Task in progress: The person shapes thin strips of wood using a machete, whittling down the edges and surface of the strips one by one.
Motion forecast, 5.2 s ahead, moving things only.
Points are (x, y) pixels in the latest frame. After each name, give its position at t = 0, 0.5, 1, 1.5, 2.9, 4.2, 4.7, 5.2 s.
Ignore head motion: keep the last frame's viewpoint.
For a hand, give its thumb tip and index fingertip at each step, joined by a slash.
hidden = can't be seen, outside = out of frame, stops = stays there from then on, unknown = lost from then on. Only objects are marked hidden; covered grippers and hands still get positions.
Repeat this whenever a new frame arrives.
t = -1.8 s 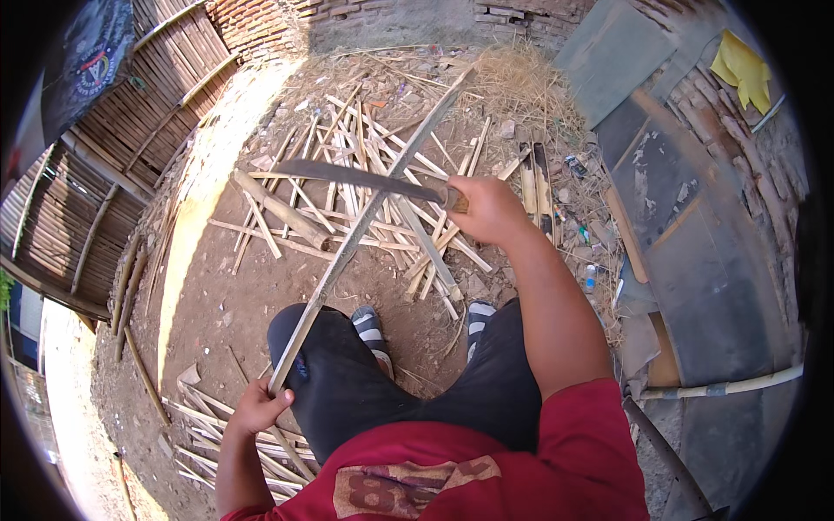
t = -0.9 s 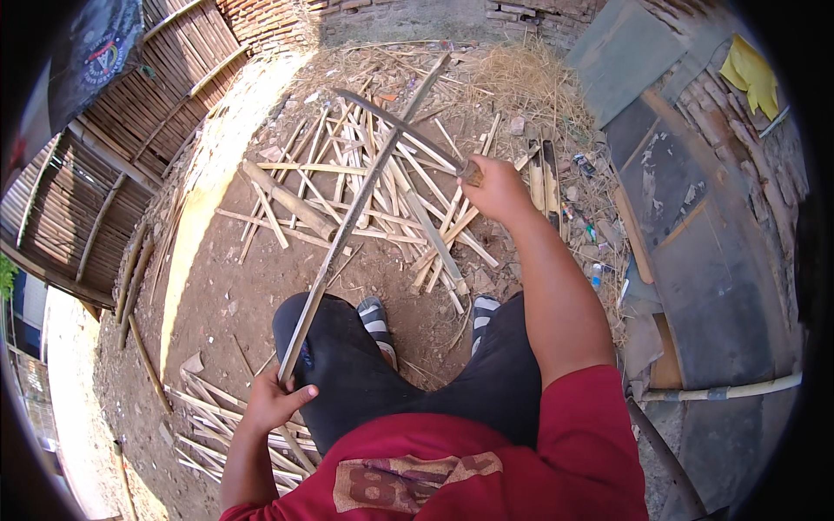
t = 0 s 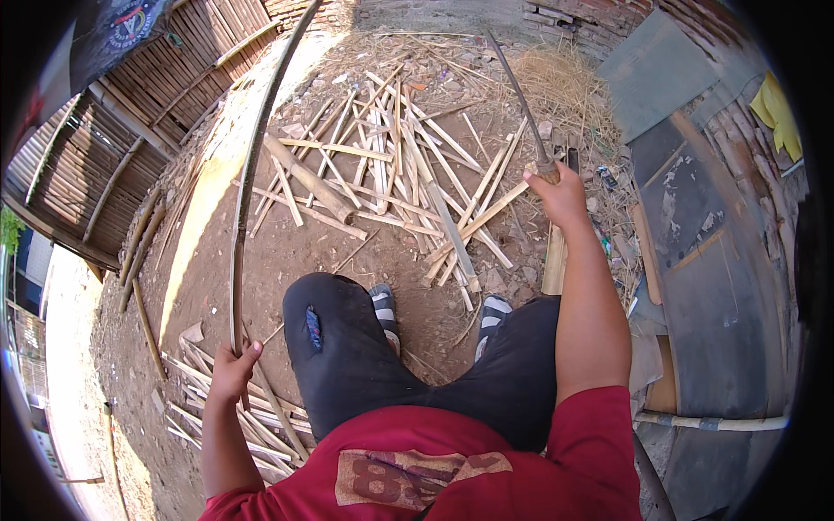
machete with wooden handle: (524, 107) (572, 134) (584, 132) (595, 141) (607, 157) (485, 135) (440, 172) (412, 189)
narrow grayish bamboo strip: (248, 176) (179, 336) hidden hidden hidden hidden hidden hidden
wide pale bamboo strip: (480, 221) (480, 221) (480, 221) (480, 221) (500, 202) (508, 135) (490, 118) (499, 109)
left hand: (259, 344)/(246, 357) (233, 399)/(225, 408) (244, 354)/(235, 348) (436, 183)/(422, 183) (444, 272)/(436, 251) (437, 189)/(407, 197) (399, 223)/(374, 234) (403, 221)/(379, 232)
right hand: (527, 175)/(537, 170) (548, 176)/(555, 180) (555, 179)/(561, 184) (565, 175)/(572, 184) (580, 168)/(584, 179) (524, 201)/(532, 181) (505, 213)/(512, 193) (499, 201)/(506, 187)

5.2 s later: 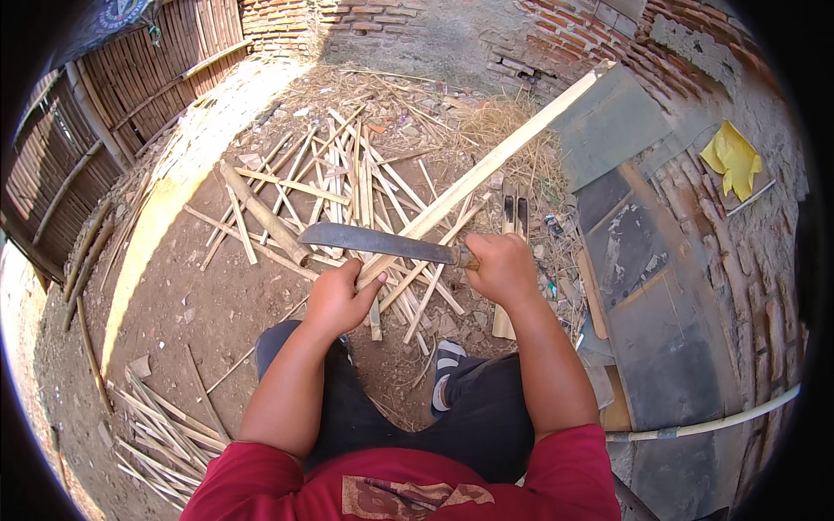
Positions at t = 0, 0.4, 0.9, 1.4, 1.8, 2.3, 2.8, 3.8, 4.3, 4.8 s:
machete with wooden handle: (391, 245) (442, 206) (412, 231) (404, 235) (435, 212) (435, 211) (429, 218) (555, 186) (577, 203) (570, 216)
wide pale bamboo strip: (480, 173) (477, 187) (480, 191) (484, 202) (480, 209) (479, 196) (476, 198) (496, 199) (509, 226) (483, 234)
left hand: (383, 276)/(357, 285) (383, 282)/(359, 288) (382, 282)/(356, 288) (386, 288)/(361, 293) (383, 291)/(358, 294) (382, 288)/(358, 293) (380, 288)/(356, 293) (384, 289)/(362, 292) (392, 298)/(369, 293) (468, 508)/(480, 506)
right hand: (473, 260)/(480, 248) (493, 258)/(501, 239) (477, 263)/(482, 248) (472, 262)/(479, 248) (488, 256)/(495, 241) (490, 255)/(496, 242) (490, 254)/(496, 240) (527, 225)/(529, 229) (536, 215)/(538, 220) (529, 224)/(533, 226)

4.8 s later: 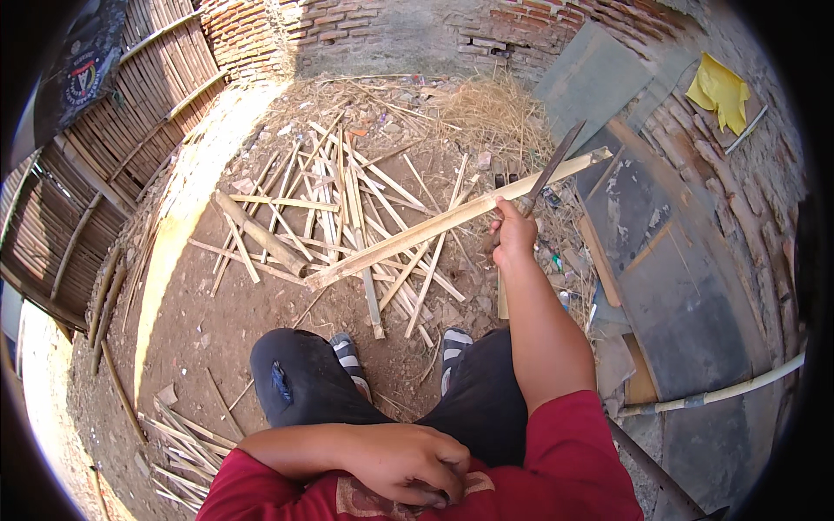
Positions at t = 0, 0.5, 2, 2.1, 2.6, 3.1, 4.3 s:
machete with wooden handle: (542, 180) (547, 184) (545, 185) (539, 185) (552, 187) (543, 168) (374, 207)
wide pale bamboo strip: (456, 216) (466, 217) (458, 219) (451, 220) (455, 218) (462, 200) (426, 172)
right hand: (499, 197)/(506, 198) (504, 201)/(511, 204) (502, 199)/(509, 200) (501, 198)/(508, 198) (510, 196)/(517, 199) (497, 190)/(502, 193) (433, 245)/(432, 226)

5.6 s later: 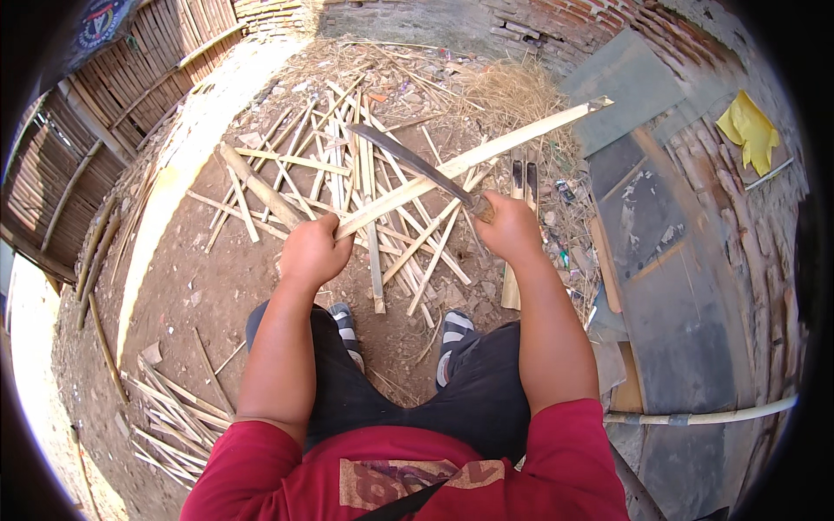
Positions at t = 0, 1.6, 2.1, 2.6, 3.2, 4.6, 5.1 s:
machete with wooden handle: (425, 169) (416, 178) (421, 168) (358, 239) (416, 150) (425, 157) (464, 139)
wide pale bamboo strip: (464, 162) (473, 154) (437, 163) (366, 213) (347, 217) (364, 222) (348, 220)
left hand: (344, 236)/(334, 236) (338, 231)/(325, 233) (260, 279)/(245, 286) (238, 365)/(227, 378) (241, 387)/(229, 402) (241, 382)/(230, 397) (228, 390)/(222, 401)
right hand: (477, 219)/(484, 200) (490, 215)/(494, 194) (490, 216)/(495, 195) (445, 244)/(445, 227) (467, 210)/(475, 192) (478, 218)/(483, 197) (502, 206)/(510, 192)

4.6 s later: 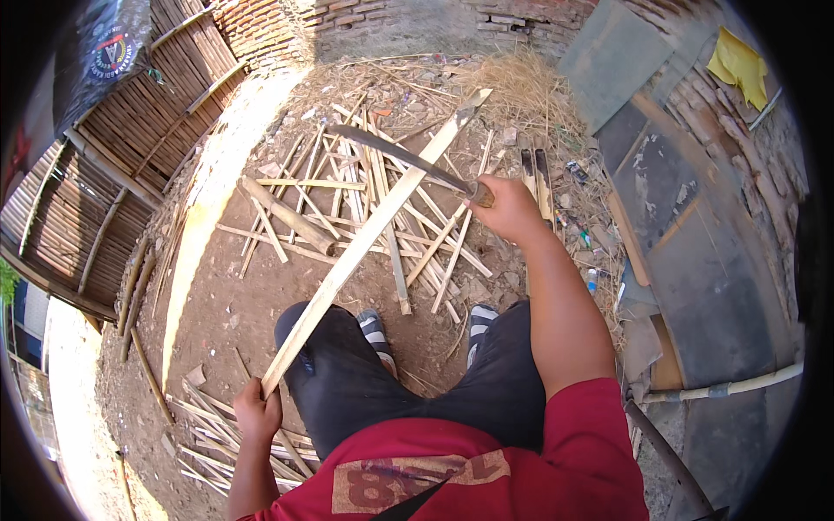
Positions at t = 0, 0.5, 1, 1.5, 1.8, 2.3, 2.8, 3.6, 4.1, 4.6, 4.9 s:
machete with wooden handle: (412, 159) (444, 136) (438, 144) (427, 159) (453, 137) (429, 151) (367, 223) (454, 132) (456, 130) (391, 174) (409, 155)
wide pale bamboo strip: (371, 228) (357, 229) (348, 227) (374, 252) (371, 248) (363, 244) (368, 238) (356, 230) (353, 224) (343, 210) (354, 205)
left hand: (271, 385)/(261, 399) (259, 394)/(254, 404) (247, 395)/(242, 402) (254, 399)/(247, 402) (249, 398)/(242, 404) (246, 399)/(241, 405) (250, 397)/(244, 402) (251, 394)/(246, 399) (254, 390)/(246, 397) (258, 380)/(248, 394) (267, 374)/(256, 389)
right hand: (471, 207)/(474, 186) (492, 191)/(498, 177) (493, 192)/(500, 171) (489, 197)/(493, 179) (497, 189)/(503, 171) (483, 198)/(490, 181) (449, 231)/(442, 205) (492, 188)/(504, 167) (488, 189)/(498, 170) (463, 209)/(464, 193) (469, 204)/(474, 182)

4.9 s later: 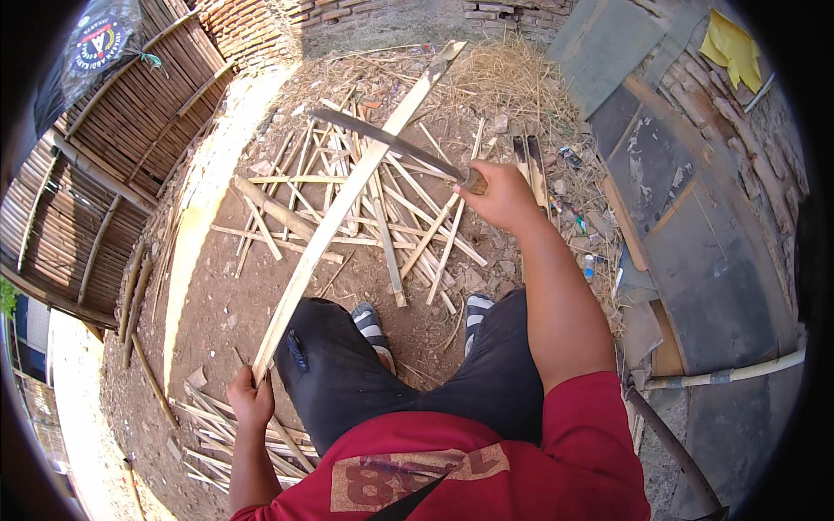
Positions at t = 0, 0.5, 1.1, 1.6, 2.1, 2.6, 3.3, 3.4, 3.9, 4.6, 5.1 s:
machete with wooden handle: (397, 145) (438, 116) (450, 113) (365, 204) (353, 227) (389, 158) (360, 212) (360, 217) (366, 196) (363, 201) (396, 147)
wide pale bamboo strip: (345, 198) (352, 209) (354, 212) (341, 200) (356, 199) (378, 207) (369, 201) stops
right hand: (460, 193)/(465, 170) (478, 174)/(491, 155) (485, 171)/(501, 150) (449, 216)/(441, 199) (435, 227)/(428, 205) (460, 198)/(464, 176) (444, 221)/(439, 192) (442, 222)/(438, 196) (445, 214)/(445, 187) (445, 217)/(441, 192) (459, 193)/(465, 170)

